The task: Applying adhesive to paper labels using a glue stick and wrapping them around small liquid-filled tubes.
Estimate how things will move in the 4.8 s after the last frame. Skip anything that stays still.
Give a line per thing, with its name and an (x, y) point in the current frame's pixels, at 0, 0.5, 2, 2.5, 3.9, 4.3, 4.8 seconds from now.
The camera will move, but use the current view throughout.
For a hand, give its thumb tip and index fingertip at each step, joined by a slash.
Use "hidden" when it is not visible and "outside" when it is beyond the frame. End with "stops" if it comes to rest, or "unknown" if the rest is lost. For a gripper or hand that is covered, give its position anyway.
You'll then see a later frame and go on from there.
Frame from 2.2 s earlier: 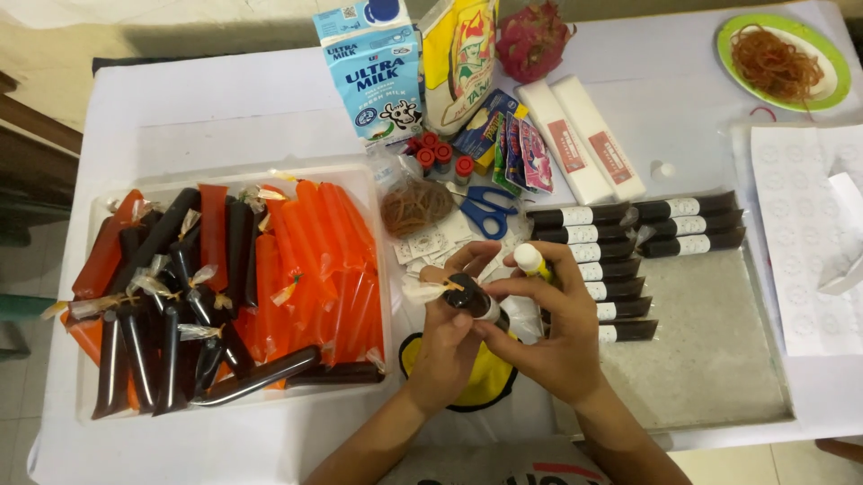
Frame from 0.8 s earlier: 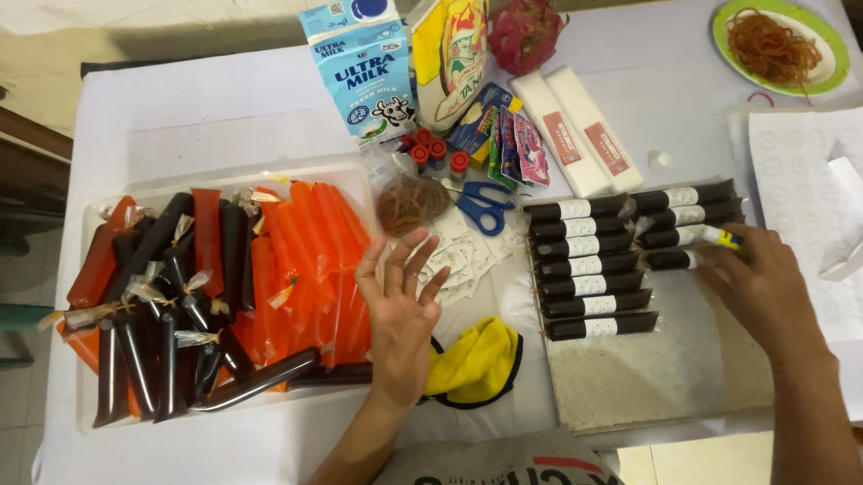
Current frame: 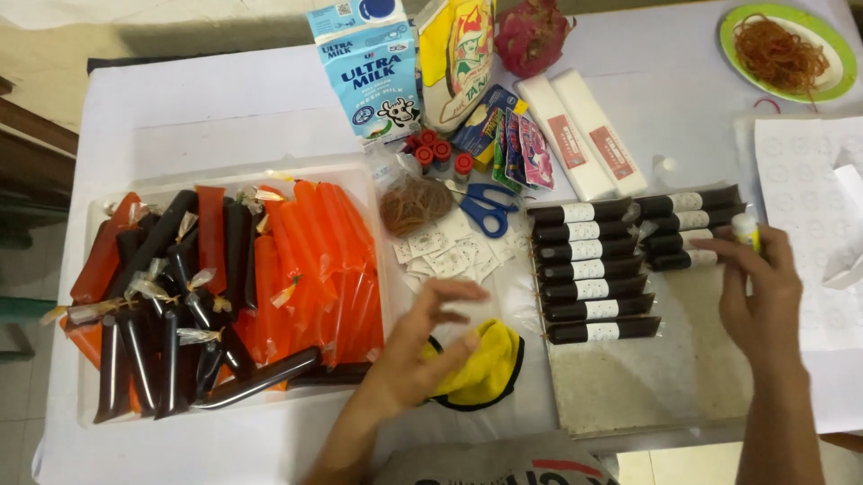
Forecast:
yellow glue stick: (747, 234) (536, 275) (520, 287) (509, 277) stops
yellow and gray cloth: (477, 365) (473, 365) (483, 379) (468, 360) (585, 361) (582, 343) (577, 337)
unlabeled dark liquid tube: (112, 369) (112, 369) (112, 369) (112, 369) (112, 369) (127, 356) (120, 374)
left hand: (476, 336)/(481, 300) (427, 386)/(505, 366) (476, 386)/(489, 367) (448, 323)/(453, 309) (138, 343)/(78, 330) (156, 366)/(128, 350) (148, 386)/(109, 373)
right hand: (734, 257)/(703, 239) (526, 292)/(525, 265) (518, 304)/(532, 291) (514, 325)/(500, 294) (564, 296)/(559, 290) stops

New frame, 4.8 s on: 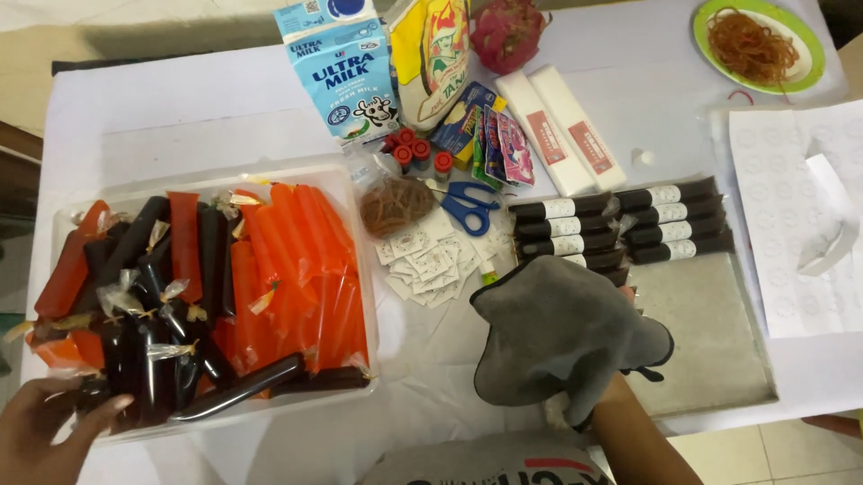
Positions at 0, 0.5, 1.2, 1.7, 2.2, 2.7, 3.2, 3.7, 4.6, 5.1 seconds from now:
yellow and gray cloth: (564, 334) (562, 325) (501, 327) (508, 343) (512, 331) (518, 332) (514, 322) (526, 339) (492, 332) (489, 330)
unlabeled dark liquid tube: (84, 397) (194, 371) (456, 353) (457, 354) (456, 344) (465, 354) (462, 358) (463, 359) (478, 333) (475, 335)
left hand: (126, 403)/(84, 390) (227, 368)/(211, 340) (469, 369)/(456, 346) (466, 368)/(462, 346) (467, 359)/(467, 330) (472, 368)/(476, 340) (470, 372)/(473, 345) (474, 376)/(473, 352) (469, 344)/(458, 333) (474, 346)/(459, 330)
right hand: (549, 297)/(541, 284) (554, 315)/(540, 291) (507, 347)/(502, 307) (506, 353)/(513, 336) (504, 347)/(519, 301) (530, 307)/(521, 296) (516, 356)/(503, 290) (538, 312)/(519, 306) (546, 333)/(508, 320) (557, 337)/(494, 318)

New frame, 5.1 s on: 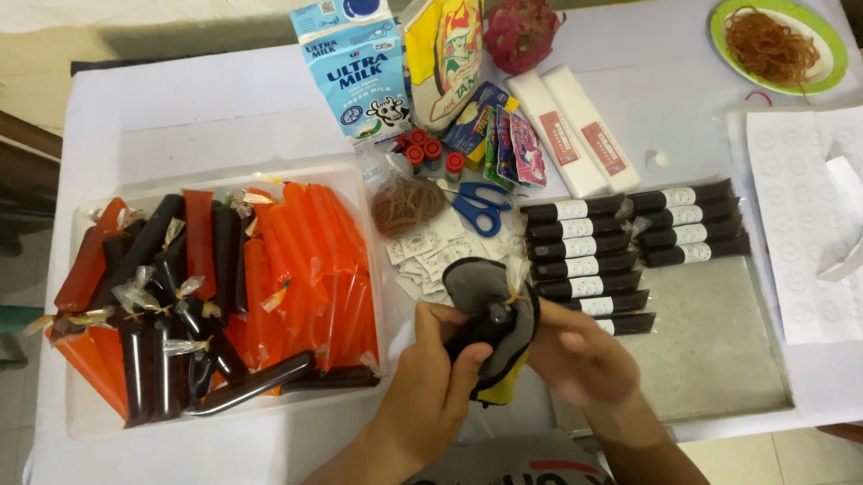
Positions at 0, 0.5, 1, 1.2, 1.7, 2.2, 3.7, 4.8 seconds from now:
yellow and gray cloth: (496, 327) (509, 350) (519, 331) (512, 336) (538, 364) (514, 353) (490, 365) (506, 364)
unlabeled dark liquid tube: (483, 333) (493, 339) (505, 338) (502, 339) (524, 353) (511, 344) (452, 332) (474, 288)
left hand: (481, 343)/(466, 327) (496, 359)/(477, 338) (507, 380)/(502, 335) (510, 383)/(489, 360) (490, 385)/(498, 430) (504, 383)/(512, 332) (411, 296)/(403, 288) (466, 312)/(510, 268)
right hand: (565, 336)/(502, 316) (508, 333)/(494, 299) (554, 299)/(523, 300) (534, 315)/(512, 331) (580, 300)/(533, 340) (536, 367)/(510, 369) (477, 360)/(446, 348) (498, 353)/(471, 314)

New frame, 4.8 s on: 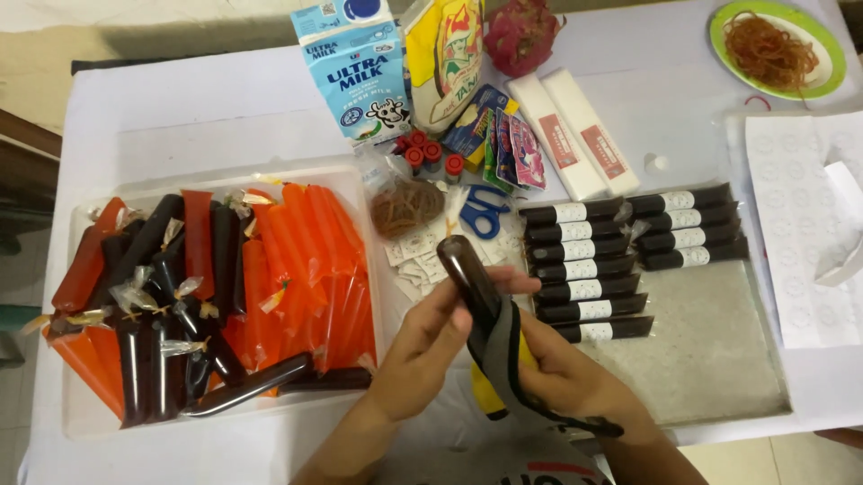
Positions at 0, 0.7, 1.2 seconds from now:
unlabeled dark liquid tube: (475, 288) (455, 292) (453, 280)
left hand: (466, 311)/(511, 268) (434, 286)/(469, 266) (441, 279)/(457, 258)
right hand: (497, 353)/(471, 314) (517, 370)/(486, 351) (520, 356)/(487, 335)

